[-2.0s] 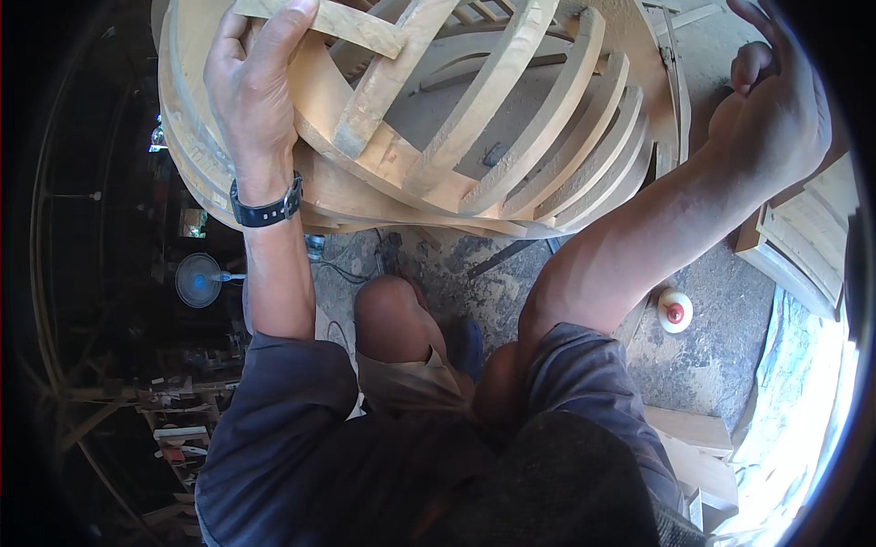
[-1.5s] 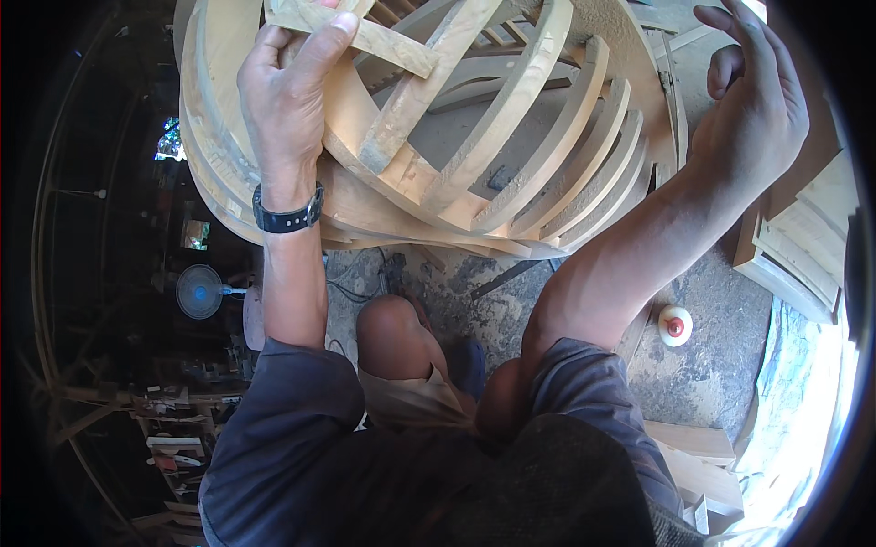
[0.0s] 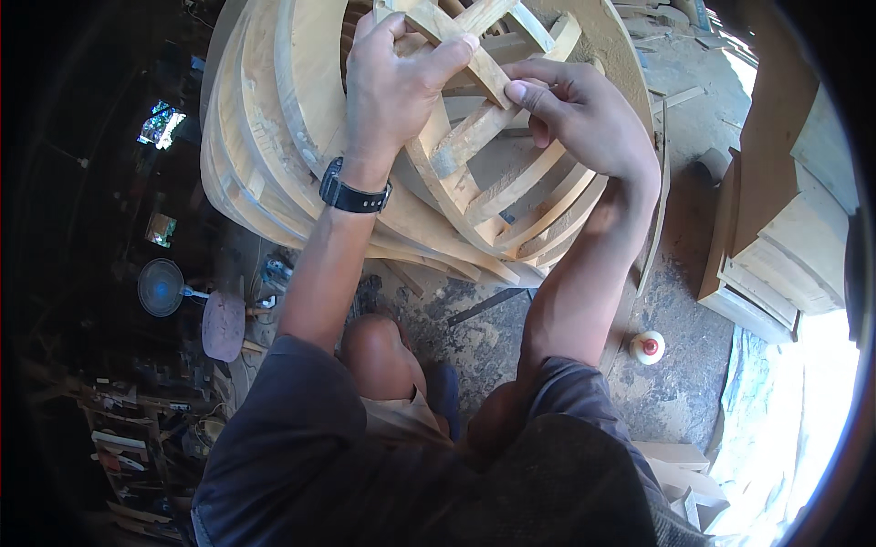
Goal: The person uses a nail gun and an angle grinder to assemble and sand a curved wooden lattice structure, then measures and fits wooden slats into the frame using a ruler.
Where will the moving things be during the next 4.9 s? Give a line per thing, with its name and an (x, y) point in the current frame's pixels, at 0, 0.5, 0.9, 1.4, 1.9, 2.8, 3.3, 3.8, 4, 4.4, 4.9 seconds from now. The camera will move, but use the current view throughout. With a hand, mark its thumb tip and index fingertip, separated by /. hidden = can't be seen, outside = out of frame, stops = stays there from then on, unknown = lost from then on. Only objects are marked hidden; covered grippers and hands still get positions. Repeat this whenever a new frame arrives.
short wooden slat: (463, 49) (481, 53) (487, 40) (485, 40) (489, 36) (483, 47) (496, 50) (492, 46) (497, 52) (501, 63) (505, 65)
left hand: (473, 44)/(453, 34) (482, 41)/(446, 20) (493, 39)/(455, 25) (487, 33)/(447, 16) (498, 39)/(459, 22) (491, 45)/(453, 28) (493, 42)/(449, 18) (495, 46)/(431, 9) (485, 36)/(449, 21) (488, 37)/(452, 17) (486, 35)/(442, 12)
right hand: (507, 81)/(499, 83) (507, 97)/(518, 84) (506, 98)/(528, 96) (512, 99)/(525, 94) (549, 43)/(548, 11) (626, 47)/(622, 32) (570, 65)/(581, 49) (512, 99)/(518, 71) (514, 100)/(520, 74) (556, 56)/(557, 35) (551, 62)/(564, 49)

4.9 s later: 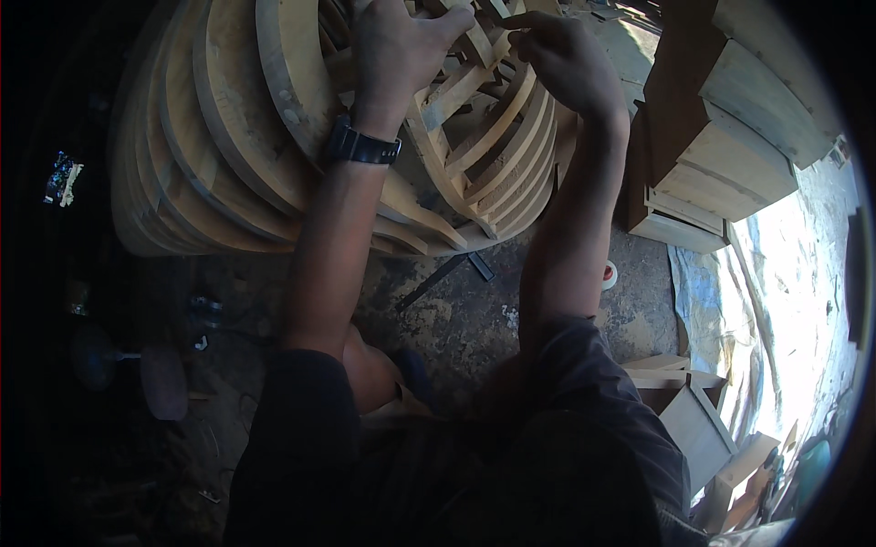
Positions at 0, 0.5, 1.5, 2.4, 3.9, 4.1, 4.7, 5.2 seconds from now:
short wooden slat: (474, 36) (469, 33) (485, 44) (464, 19) stops
left hand: (463, 10)/outside (465, 10)/outside (476, 10)/outside (479, 27)/outside (464, 44)/(391, 5) (465, 52)/(390, 9) (467, 48)/(403, 12) (464, 53)/(401, 10)
right hand: (508, 34)/(512, 25) (472, 62)/(483, 63) (509, 51)/(506, 39) (491, 60)/(494, 58) (478, 64)/(492, 61) (477, 64)/(492, 59) (479, 60)/(489, 54) (482, 59)/(488, 59)

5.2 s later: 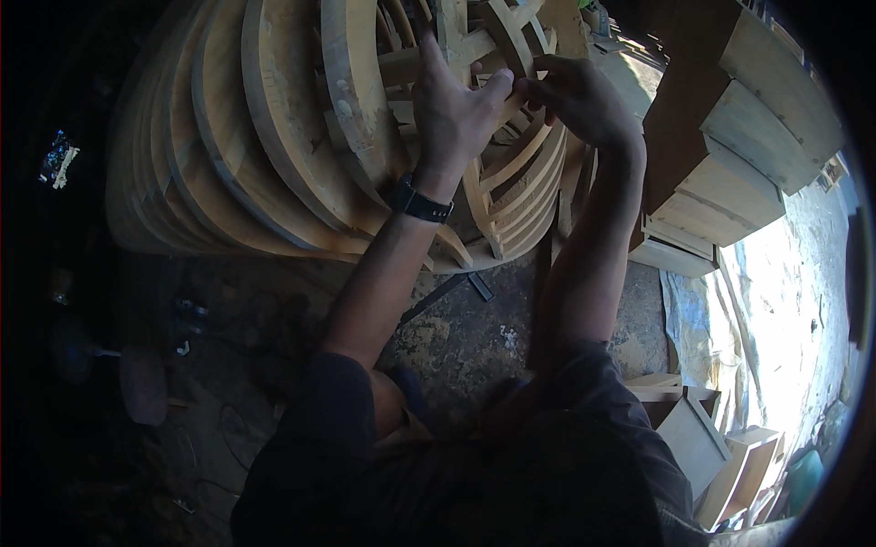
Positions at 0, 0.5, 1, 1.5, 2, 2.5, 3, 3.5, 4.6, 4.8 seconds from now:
short wooden slat: (509, 40) (509, 40) (510, 39) (522, 70) (511, 60) (563, 77) (573, 86) hidden hidden hidden
left hand: (507, 76)/(451, 25) (508, 75)/(456, 28) (508, 72)/(463, 39) (506, 68)/(473, 22) (482, 45)/(442, 10) (497, 66)/(439, 21) (497, 66)/(445, 15) (496, 72)/(463, 19) (506, 65)/(459, 17) (501, 61)/(451, 20)
right hand: (520, 83)/(522, 84) (519, 83)/(525, 87) (520, 80)/(525, 86) (531, 79)/(536, 75) (525, 70)/(532, 62) (576, 99)/(581, 94) (578, 86)/(579, 86) (561, 77)/(568, 82) (577, 68)/(584, 65) (577, 64)/(583, 59)

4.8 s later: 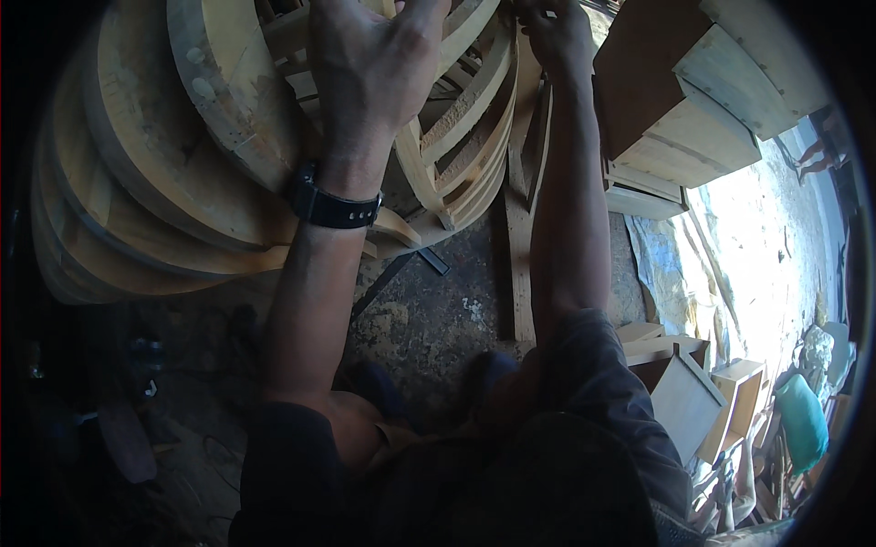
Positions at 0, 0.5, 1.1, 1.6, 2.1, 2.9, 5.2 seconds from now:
short wooden slat: hidden hidden hidden (513, 8) (504, 18) (449, 120) hidden
left hand: outside outside outside outside outside (312, 341)/(301, 240) (349, 322)/(352, 315)
right hand: outside outside (527, 1)/(531, 5) (514, 20)/(521, 14) (516, 20)/(518, 14) (512, 100)/(487, 69) (609, 33)/(610, 17)

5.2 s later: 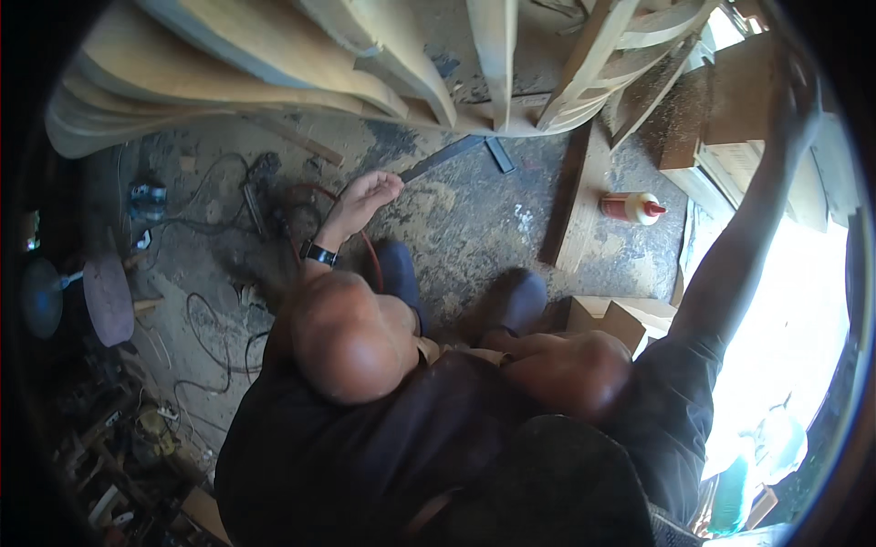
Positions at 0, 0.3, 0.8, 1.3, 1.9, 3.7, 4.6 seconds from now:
short wooden slat: hidden (757, 22) (720, 0) (779, 51) (776, 51) hidden hidden
metal try square: (445, 155) (445, 155) (445, 155) (445, 155) (445, 155) (445, 155) (514, 193)
left hand: (396, 189)/(400, 182) (416, 178)/(413, 153) (407, 182)/(413, 156) (411, 188)/(410, 158) (418, 192)/(419, 164) (424, 208)/(414, 175) (443, 160)/(465, 145)

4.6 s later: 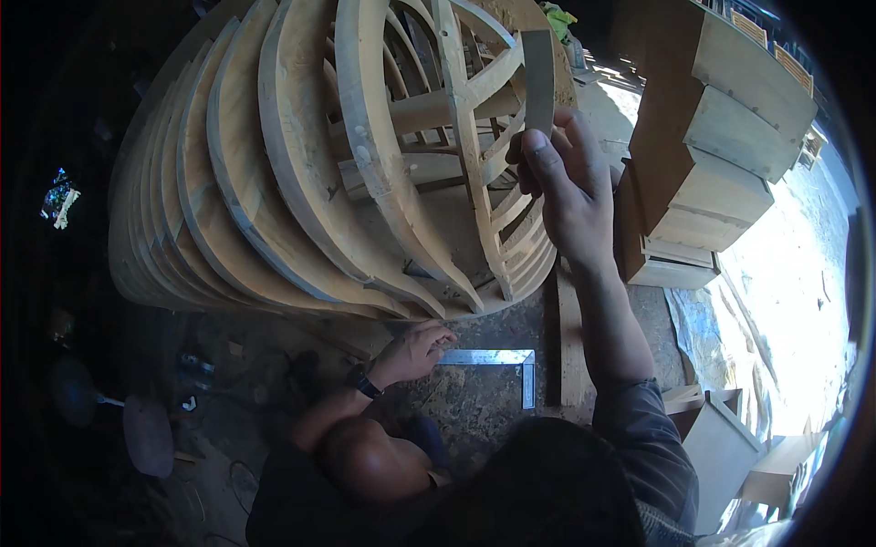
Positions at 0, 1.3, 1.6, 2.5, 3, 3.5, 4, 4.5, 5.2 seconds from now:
short wooden slat: (538, 85) (572, 83) (547, 87) (536, 106) (544, 122) (544, 126) hidden hidden hidden
metal try square: (493, 357) (540, 96) (686, 221) (548, 208) (556, 207) (556, 209) (580, 209) (604, 212) (569, 214)
left hand: (435, 345)/(448, 331) (534, 54)/(540, 40) (530, 72)/(529, 60) (521, 86)/(540, 77) (526, 91)/(539, 80) stops
right hand: (534, 131)/(524, 121) (611, 107)/(610, 96) (749, 104)/(737, 113) (541, 127)/(543, 131) (562, 131)/(558, 137) (560, 128)/(559, 139) (587, 116)/(580, 135) (618, 116)/(620, 116) (557, 134)/(560, 143)

